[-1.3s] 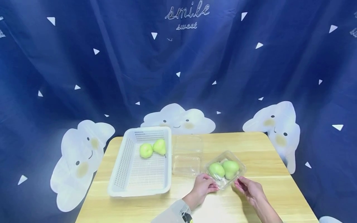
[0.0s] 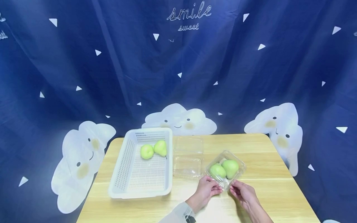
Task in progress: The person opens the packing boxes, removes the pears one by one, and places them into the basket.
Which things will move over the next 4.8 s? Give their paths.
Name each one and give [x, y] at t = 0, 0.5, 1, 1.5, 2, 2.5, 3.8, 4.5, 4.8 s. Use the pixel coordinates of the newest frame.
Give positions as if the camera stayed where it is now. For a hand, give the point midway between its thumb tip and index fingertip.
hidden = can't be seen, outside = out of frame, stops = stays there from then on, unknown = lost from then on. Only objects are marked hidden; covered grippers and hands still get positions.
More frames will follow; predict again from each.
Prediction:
right hand: [231, 183] [232, 183] [230, 183] [230, 183] [229, 184] [231, 182] [231, 183] [238, 180] [239, 178]

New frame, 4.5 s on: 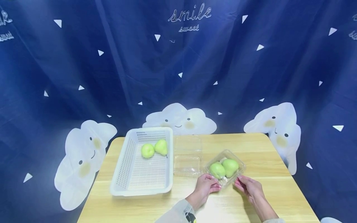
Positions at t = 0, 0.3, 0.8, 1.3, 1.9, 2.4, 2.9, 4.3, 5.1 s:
green pear: [218, 170] [218, 170] [219, 166] [220, 164] [218, 162] [219, 160] [219, 159] [224, 160] [222, 159]
left hand: [216, 181] [216, 180] [216, 179] [215, 176] [219, 178] stops
right hand: [238, 178] [238, 177] [238, 177] [235, 178] [228, 180] [228, 184] [231, 184] [238, 183] [238, 181]

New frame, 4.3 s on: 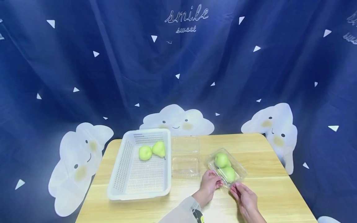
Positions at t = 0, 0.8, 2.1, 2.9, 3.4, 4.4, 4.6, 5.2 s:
clear plastic clamshell box: [226, 168] [225, 168] [225, 167] [222, 166] stops
green pear: [222, 161] [220, 160] [221, 160] [219, 159] [219, 159] [220, 158] [215, 158] [216, 159]
right hand: [236, 184] [237, 182] [233, 181] [232, 180] [232, 181] [233, 179] [233, 175] [235, 176]

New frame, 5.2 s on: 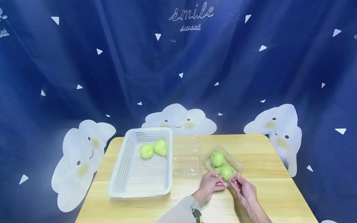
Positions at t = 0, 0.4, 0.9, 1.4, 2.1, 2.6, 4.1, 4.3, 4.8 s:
clear plastic clamshell box: [223, 165] [224, 165] [224, 164] [225, 164] [227, 159] [230, 157] [227, 156] [226, 156] [225, 158]
green pear: [225, 172] [226, 173] [226, 172] [227, 172] [228, 171] [231, 168] [232, 170] stops
right hand: [237, 177] [242, 175] [240, 172] [244, 168] [248, 157] [251, 155] [245, 148] [243, 149] [239, 151]

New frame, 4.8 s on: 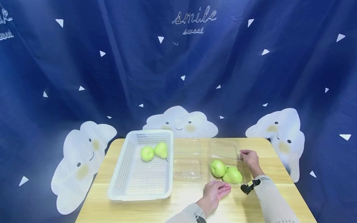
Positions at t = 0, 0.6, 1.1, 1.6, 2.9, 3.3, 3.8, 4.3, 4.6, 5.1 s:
left hand: [225, 184] [225, 185] [225, 185] [225, 185] [225, 186] [225, 186] [224, 185] [223, 191] [225, 194] [224, 188]
right hand: [241, 155] [240, 156] [240, 156] [243, 160] [244, 168] [244, 171] stops

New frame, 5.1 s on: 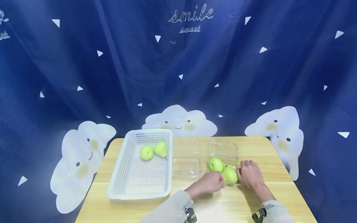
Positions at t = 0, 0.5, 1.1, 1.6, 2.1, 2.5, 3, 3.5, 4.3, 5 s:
green pear: [216, 165] [218, 165] [218, 166] [218, 166] [219, 163] [217, 157] [212, 155] [199, 150] [169, 146] [156, 152]
left hand: [223, 187] [219, 171] [216, 168] [217, 167] [218, 164] [217, 160] [211, 156] [198, 153] [168, 147] [156, 152]

